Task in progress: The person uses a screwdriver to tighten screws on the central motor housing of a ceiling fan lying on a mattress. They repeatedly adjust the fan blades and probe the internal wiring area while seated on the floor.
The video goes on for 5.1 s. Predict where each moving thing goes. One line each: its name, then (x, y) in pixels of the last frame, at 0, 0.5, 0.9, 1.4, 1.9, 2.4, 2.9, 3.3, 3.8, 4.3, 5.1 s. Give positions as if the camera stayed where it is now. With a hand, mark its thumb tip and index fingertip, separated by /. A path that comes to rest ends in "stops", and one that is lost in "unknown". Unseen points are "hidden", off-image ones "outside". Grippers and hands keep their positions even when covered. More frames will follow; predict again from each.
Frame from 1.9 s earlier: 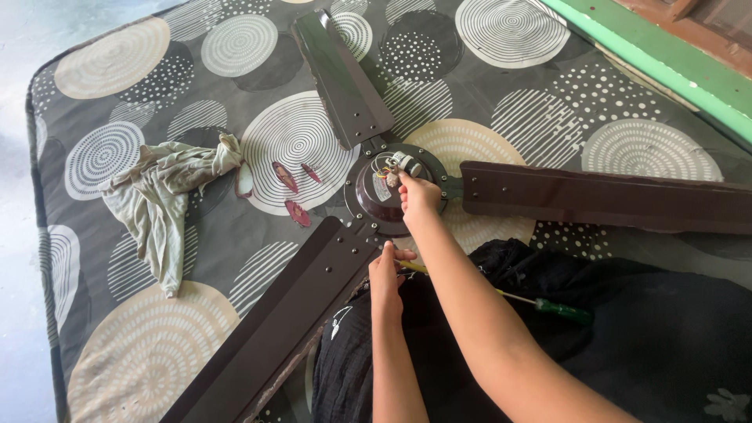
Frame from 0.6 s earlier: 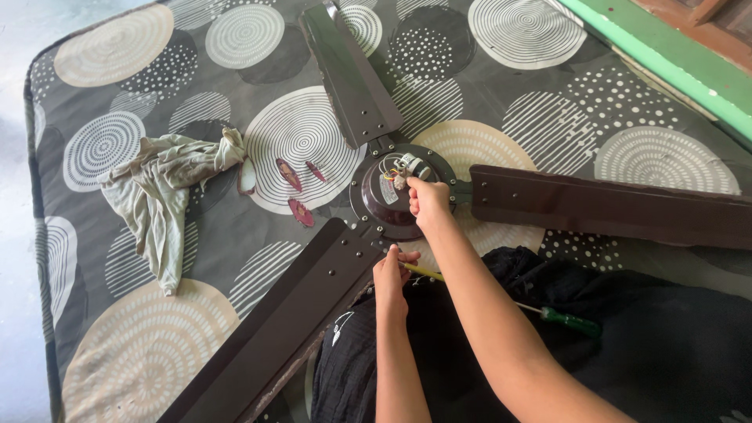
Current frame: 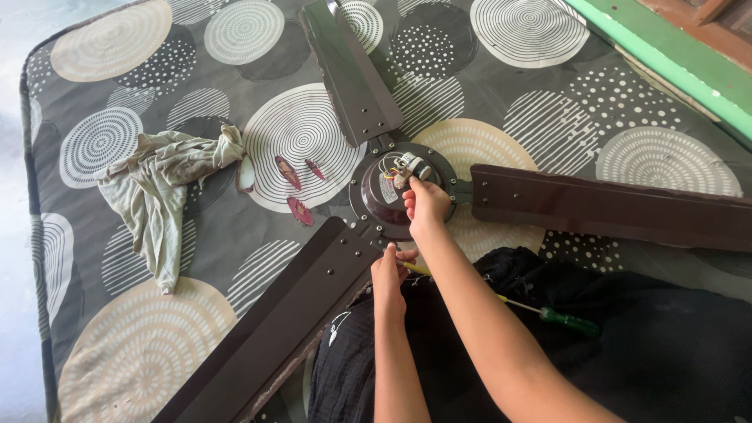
green-handled screwdriver with yellow shaft: (508, 300) (508, 300) (508, 300) (508, 300) (508, 300) (472, 283) (506, 284) (508, 280) (502, 277) stops
left hand: (390, 246)/(413, 254) (391, 246)/(414, 253) (393, 245)/(408, 255) (397, 250)/(410, 257) (410, 255)/(419, 252) (403, 236)/(410, 247) (420, 193)/(432, 188) (434, 193)/(425, 189) (425, 197)/(425, 186) (423, 197)/(426, 184) (428, 190)/(431, 187)
right hand: (412, 178)/(411, 185) (411, 176)/(411, 188) (408, 177)/(409, 184) (412, 179)/(410, 183) (414, 186)/(408, 191) (472, 292)/(472, 263) (533, 328)/(513, 290) (527, 320)/(513, 280) (520, 318)/(515, 278) (530, 310)/(519, 277) (522, 308)/(508, 276)

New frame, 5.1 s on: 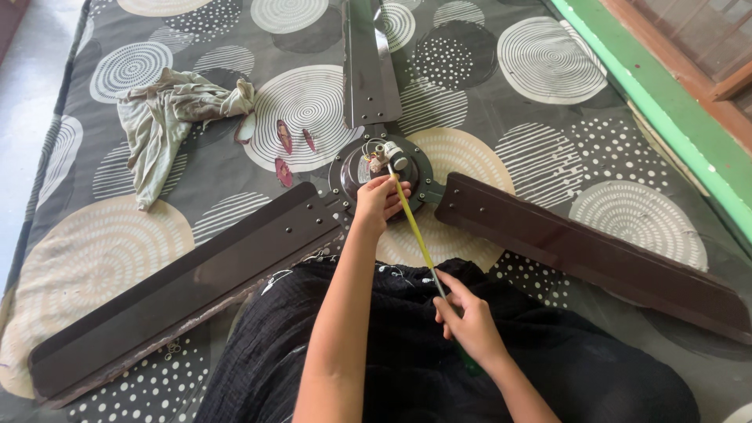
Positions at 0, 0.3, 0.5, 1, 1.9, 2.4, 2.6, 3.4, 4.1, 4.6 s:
green-handled screwdriver with yellow shaft: (431, 268) (432, 267) (435, 266) (435, 262) (429, 263) (433, 262) (433, 262) (447, 254) (440, 255) (435, 264)
right hand: (435, 301)/(433, 271) (437, 300)/(440, 267) (444, 295)/(440, 268) (447, 293)/(441, 267) (438, 292)/(434, 265) (443, 289)/(436, 265) (444, 288)/(437, 263) (458, 269)/(440, 257) (459, 308)/(454, 293) (454, 316)/(459, 294)

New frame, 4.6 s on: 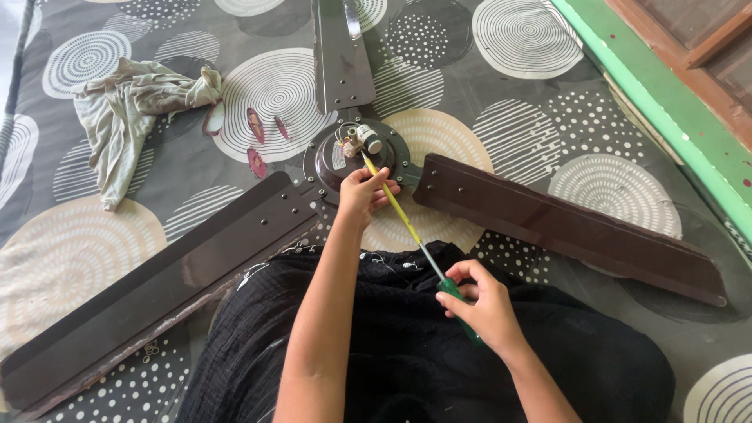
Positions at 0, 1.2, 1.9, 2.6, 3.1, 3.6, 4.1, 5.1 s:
green-handled screwdriver with yellow shaft: (421, 246) (429, 239) (428, 243) (427, 248) (425, 240) (424, 241) (418, 243) (405, 247)
left hand: (385, 169)/(382, 172) (383, 175)/(387, 176) (391, 177)/(390, 179) (398, 175)/(391, 184) (393, 182)/(402, 182) (391, 174)/(398, 180) (391, 183)/(384, 189) (287, 227)/(296, 229)
right hand: (440, 296)/(444, 274) (467, 268)/(452, 264) (450, 291)/(447, 275) (458, 278)/(464, 264) (452, 273)/(443, 274) (439, 280)/(441, 274) (431, 286)/(435, 267) (449, 278)/(423, 281)

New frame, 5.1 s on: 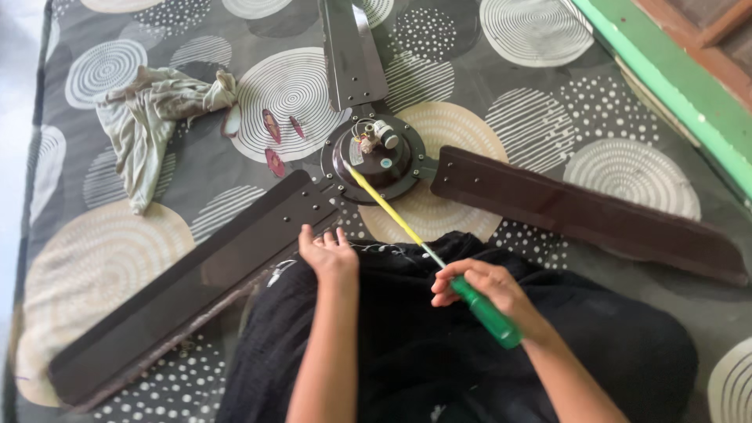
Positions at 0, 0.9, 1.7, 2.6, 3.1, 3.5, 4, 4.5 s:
green-handled screwdriver with yellow shaft: (423, 244) (339, 125) (348, 201) (370, 135) (360, 125) (351, 122) (347, 122) (340, 154)
left hand: (304, 228)/(312, 229) (332, 215)/(323, 199) (211, 406)/(207, 397) (277, 236)/(278, 238) (351, 222)/(364, 228) (351, 221)/(364, 230) (349, 220)/(360, 230) (347, 220)/(357, 228)
right hand: (468, 274)/(442, 277) (371, 24)/(358, 31) (348, 111)/(350, 133) outside/(441, 31) (424, 2)/(398, 28) (407, 7)/(380, 33) (417, 12)/(381, 46) (380, 40)/(354, 87)

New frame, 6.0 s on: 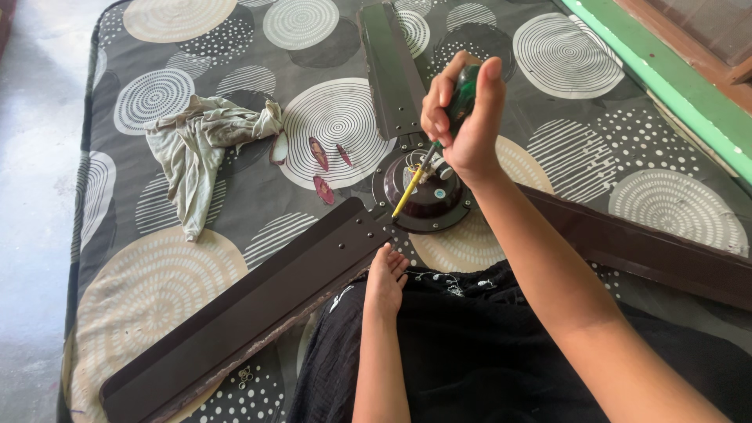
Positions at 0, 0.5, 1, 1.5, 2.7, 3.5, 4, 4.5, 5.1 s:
green-handled screwdriver with yellow shaft: (424, 163) (428, 159) (424, 160) (413, 157) (398, 155) (413, 173) (412, 166) (410, 162) (407, 161)
left hand: (388, 245)/(399, 252) (388, 245)/(400, 251) (389, 246)/(401, 251) (388, 242)/(400, 248) (378, 245)/(383, 241) (386, 233)/(378, 221) (392, 217)/(392, 206) stops
right hand: (502, 63)/(451, 100) (505, 59)/(454, 99) (496, 60)/(445, 99) (465, 54)/(423, 99) (380, 90)/(381, 64) (419, 143)/(406, 107) (413, 133)/(400, 98) (405, 125)/(397, 87) (401, 123)/(388, 86)

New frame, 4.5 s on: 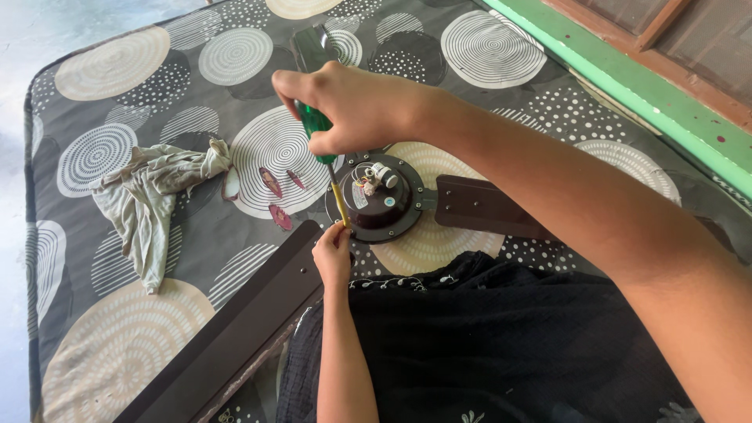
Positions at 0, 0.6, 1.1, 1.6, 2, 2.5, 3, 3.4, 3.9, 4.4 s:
green-handled screwdriver with yellow shaft: (333, 176) (329, 176) (328, 180) (327, 181) (332, 175) (323, 181) (321, 185) (321, 179) (304, 195) (315, 180)
left hand: (347, 230)/(344, 221) (348, 229)/(345, 219) (343, 234)/(343, 221) (349, 239)/(341, 224) (351, 238)/(342, 221) (350, 239)/(341, 225) (348, 241)/(336, 228) (346, 241)/(334, 226) (348, 236)/(342, 221) (333, 239)/(336, 229)
right hand: (320, 142)/(305, 109) (316, 142)/(296, 109) (309, 145)/(286, 124) (302, 158)/(292, 126) (300, 157)/(293, 111) (287, 156)/(282, 115) (284, 136)/(281, 115) (274, 130)/(295, 95) (244, 179)/(219, 132) (286, 149)/(276, 108)

